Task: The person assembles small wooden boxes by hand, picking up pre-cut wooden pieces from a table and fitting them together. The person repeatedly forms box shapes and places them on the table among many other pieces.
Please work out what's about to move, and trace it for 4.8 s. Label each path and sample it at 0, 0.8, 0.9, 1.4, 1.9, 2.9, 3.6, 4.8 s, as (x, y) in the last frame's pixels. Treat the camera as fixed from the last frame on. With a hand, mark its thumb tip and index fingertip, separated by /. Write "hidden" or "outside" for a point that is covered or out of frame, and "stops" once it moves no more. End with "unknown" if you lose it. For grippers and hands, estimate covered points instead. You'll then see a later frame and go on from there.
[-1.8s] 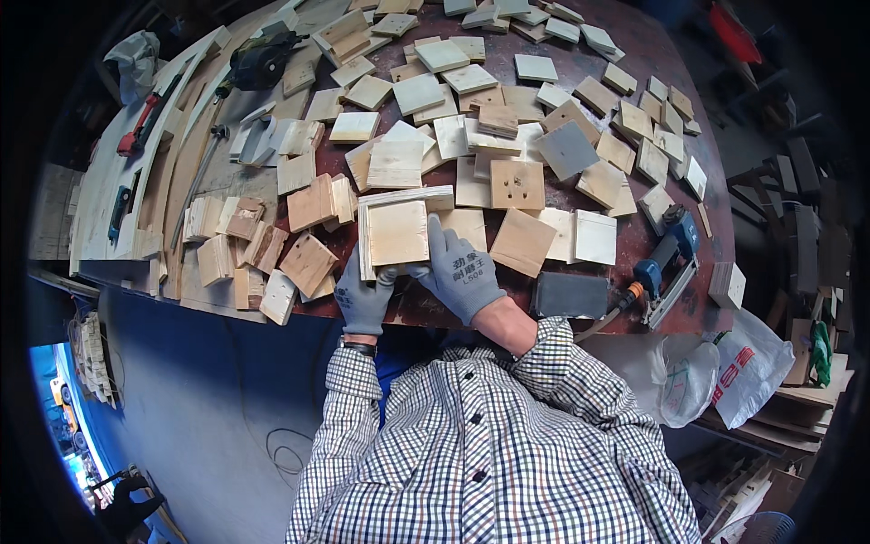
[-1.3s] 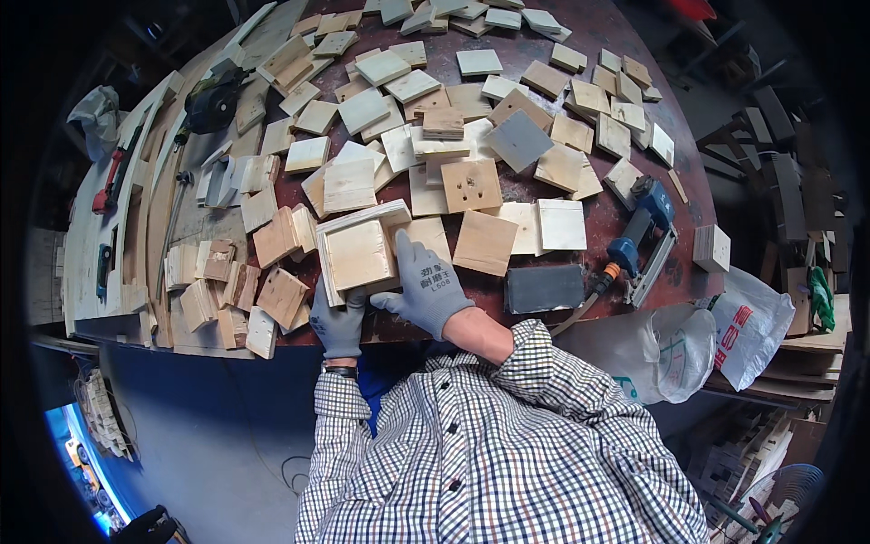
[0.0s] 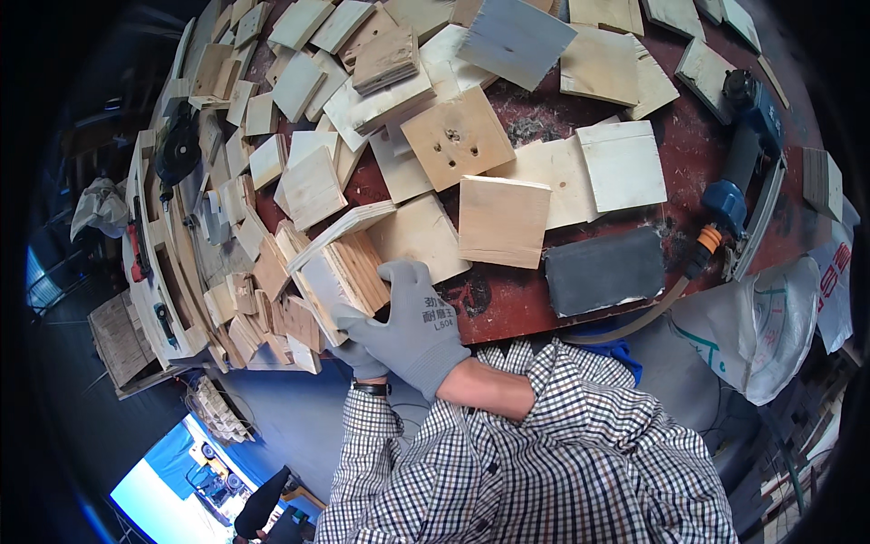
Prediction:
stack of plywood squares: (347, 276) (408, 271) (408, 277) (417, 263) (413, 263) (403, 286) (411, 275) (420, 266)
white plywood square: (623, 166) (623, 166) (623, 166) (623, 166) (623, 166) (623, 166) (612, 161) (437, 264)
left hand: (365, 315)/(336, 304) (458, 321)/(380, 302) (460, 312)/(378, 287) (455, 301)/(380, 269) (453, 294)/(380, 263) (457, 288)/(374, 283) (460, 289)/(381, 276) (472, 279)/(389, 264)
right hand: (342, 320)/(386, 267) (401, 317)/(416, 232) (406, 324)/(424, 233) (468, 289)/(445, 231) (462, 290)/(444, 235) (447, 315)/(435, 260) (617, 183)/(638, 121) (456, 283)/(448, 224)

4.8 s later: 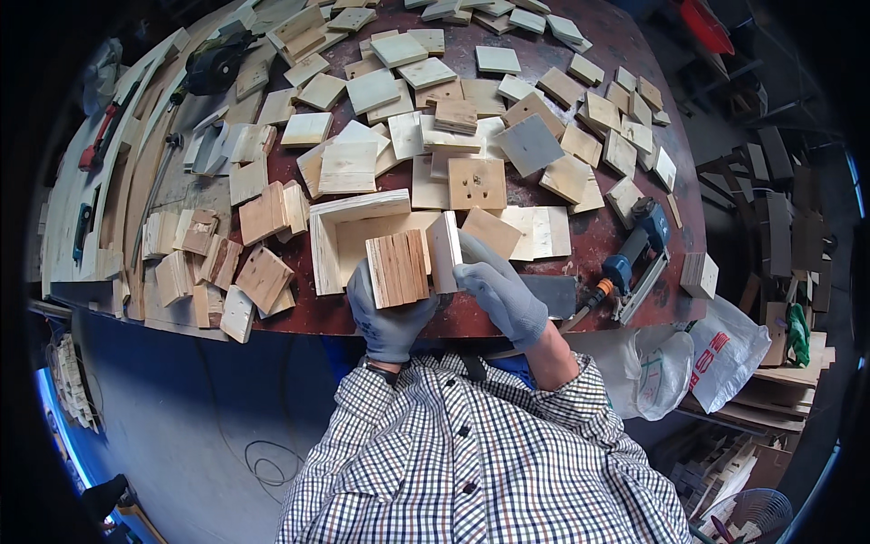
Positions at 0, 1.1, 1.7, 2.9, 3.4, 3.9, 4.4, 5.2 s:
white plywood square: (444, 252) (592, 182) stops
pale plywood square: (519, 233) (519, 233) (522, 231) (440, 246) (425, 257) (429, 254) (470, 256) (430, 262)
right hand: (464, 263)/(450, 234) (608, 197)/(621, 188) (529, 256)/(519, 208) (442, 271)/(454, 267) (431, 283)/(436, 254) (427, 280)/(439, 221) (464, 227)/(467, 222) (428, 256)/(427, 225)

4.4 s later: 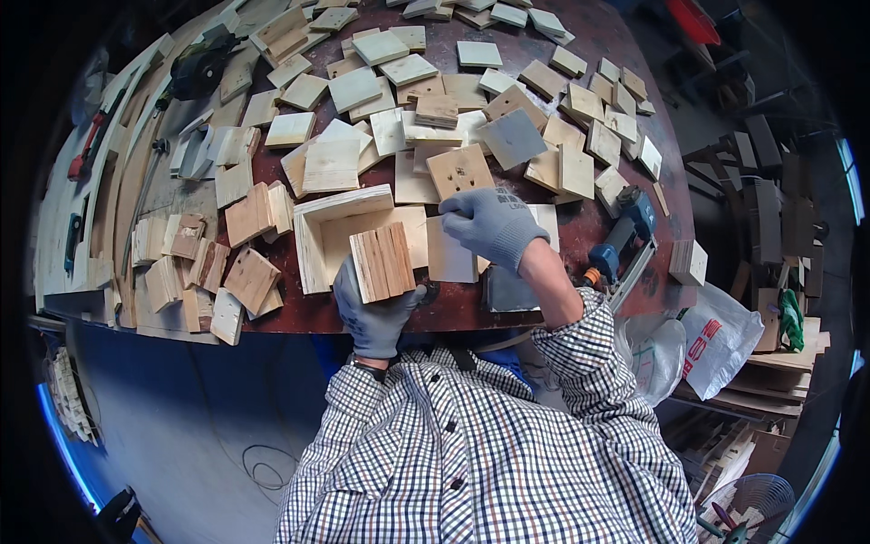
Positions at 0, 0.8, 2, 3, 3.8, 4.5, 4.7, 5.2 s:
stack of plywood squares: (382, 262) (382, 266) (351, 268) (360, 269) (367, 284) (370, 289) (375, 291) (384, 294)
pale plywood square: (453, 249) (412, 256) (398, 248) (534, 186) stops
grey-faced wood square: (513, 139) (513, 139) (513, 139) (513, 139) (544, 131) (524, 111) (518, 106) (502, 92)
left hand: (427, 291)/(359, 254) (424, 285)/(360, 252) (391, 288)/(331, 263) (397, 291)/(328, 265) (403, 306)/(335, 280) (409, 311)/(342, 282) (414, 311)/(353, 279) (419, 317)/(361, 275)
right hand: (445, 220)/(449, 216) (411, 251)/(409, 220) (398, 281)/(382, 226) (552, 181)/(543, 164) (541, 121)/(554, 112) (494, 107)/(516, 86) (516, 104)/(522, 66) (485, 84)/(482, 63)

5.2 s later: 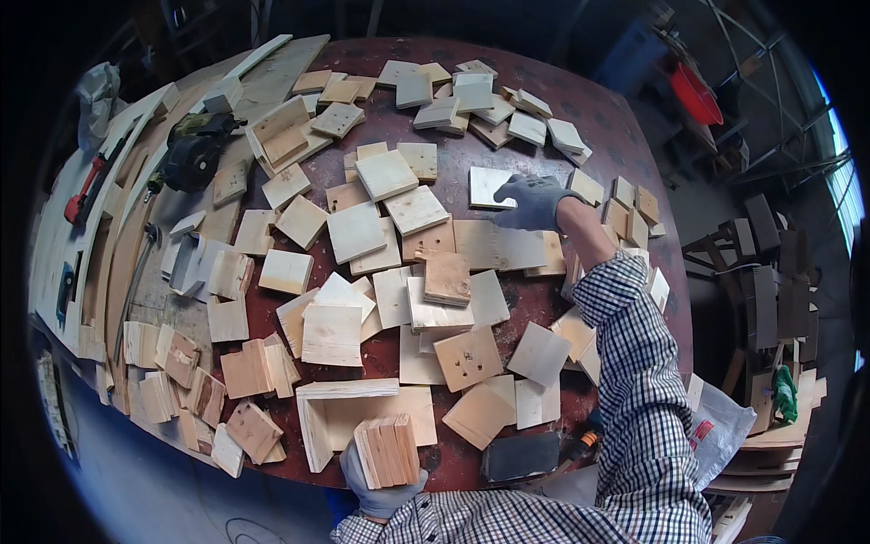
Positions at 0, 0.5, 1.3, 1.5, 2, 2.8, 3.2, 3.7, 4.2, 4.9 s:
stack of plywood squares: (387, 452) (395, 456) (384, 436) (386, 431) (386, 427) (383, 429) (387, 424) (382, 422) stops
white plywood square: (491, 188) (512, 194) stops
pale square with small holes: (417, 160) (418, 162) (482, 369) (461, 436) (418, 434) (413, 426) (425, 419) (436, 427) (462, 417) (419, 438)
reddish-brown wood square: hidden hidden hidden hidden hidden hidden (434, 536) outside outside outside
left hand: (420, 471)/(365, 435) (424, 466)/(392, 434) (426, 459)/(361, 426) (423, 455)/(361, 423) (429, 452)/(365, 417) (429, 456)/(365, 420) (426, 456)/(361, 415) stops
right hand: (500, 225)/(498, 193) (433, 196)/(429, 144) (506, 365)/(502, 334) (457, 423)/(459, 390) (427, 421)/(404, 392) (413, 417)/(408, 384) (408, 450)/(425, 382) (428, 438)/(431, 384) (470, 410)/(465, 368) (439, 428)/(429, 382)

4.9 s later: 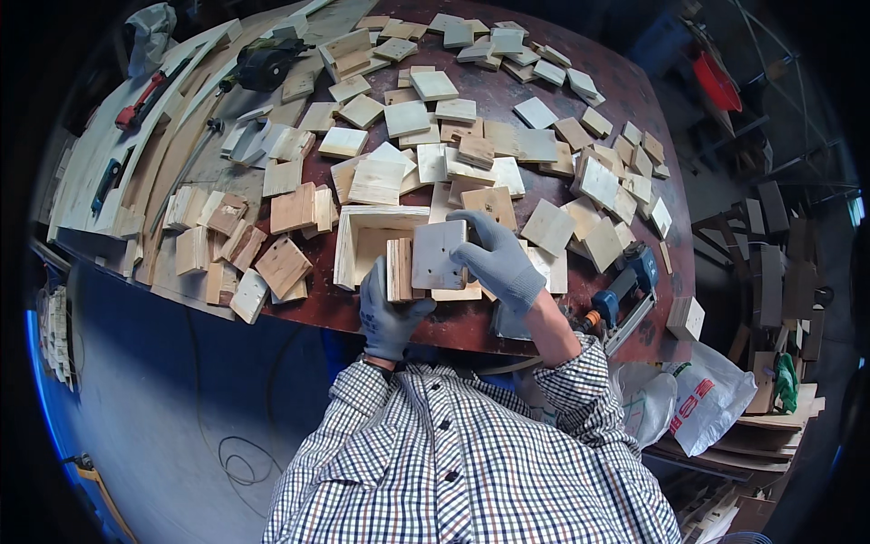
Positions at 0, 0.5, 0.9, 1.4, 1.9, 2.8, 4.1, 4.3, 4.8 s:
pale square with small holes: (439, 256) (459, 248) (439, 267) (440, 269) (426, 265) (416, 263) hidden hidden hidden
left hand: (438, 304)/(381, 260) (429, 302)/(376, 261) (430, 300)/(378, 261) (430, 297)/(381, 261) (432, 303)/(381, 262) (424, 302)/(381, 261) (375, 278)/(362, 243) (389, 258)/(369, 224) (395, 273)/(378, 240)
right hand: (458, 250)/(452, 220) (476, 239)/(469, 217) (451, 268)/(462, 234) (468, 271)/(465, 258) (439, 267)/(451, 248) (424, 264)/(437, 241) (393, 298)/(435, 249) (396, 306)/(432, 255) (398, 310)/(430, 258)

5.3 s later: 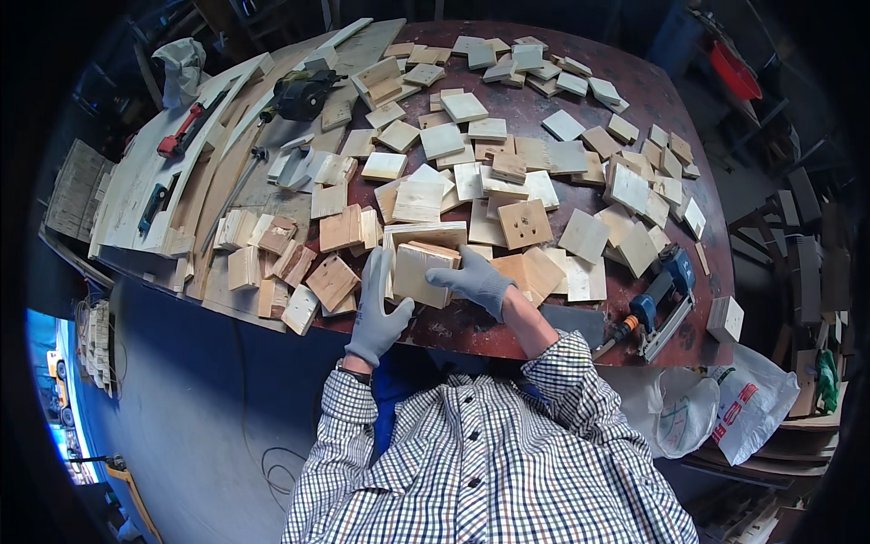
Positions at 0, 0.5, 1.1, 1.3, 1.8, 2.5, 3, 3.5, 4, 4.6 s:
stack of plywood squares: (424, 273) (419, 268) (415, 260) (416, 260) (417, 254) (415, 258) stops
reddish-brown wood square: (513, 273) (513, 273) (513, 273) (513, 273) (513, 273) (513, 273) (500, 276) (521, 259) (527, 269) (568, 222)
tan wood square: (542, 273) (542, 273) (542, 273) (542, 273) (542, 273) (542, 273) (526, 275) (509, 277) (515, 283) (553, 233)
left hand: (411, 301)/(383, 250) (425, 303)/(388, 252) (407, 292)/(398, 248) (399, 294)/(397, 248) (394, 291)/(395, 243) (403, 294)/(399, 247) (405, 285)/(392, 245) (409, 281)/(392, 246) (413, 283)/(391, 248) (417, 288)/(393, 253)
right hand: (429, 274)/(448, 249) (432, 271)/(446, 265) (430, 291)/(448, 251) (433, 289)/(447, 254) (440, 282)/(447, 250) (423, 290)/(448, 252) (483, 282)/(509, 249) (515, 288)/(543, 243) (525, 296)/(540, 249) (552, 252)/(580, 213)

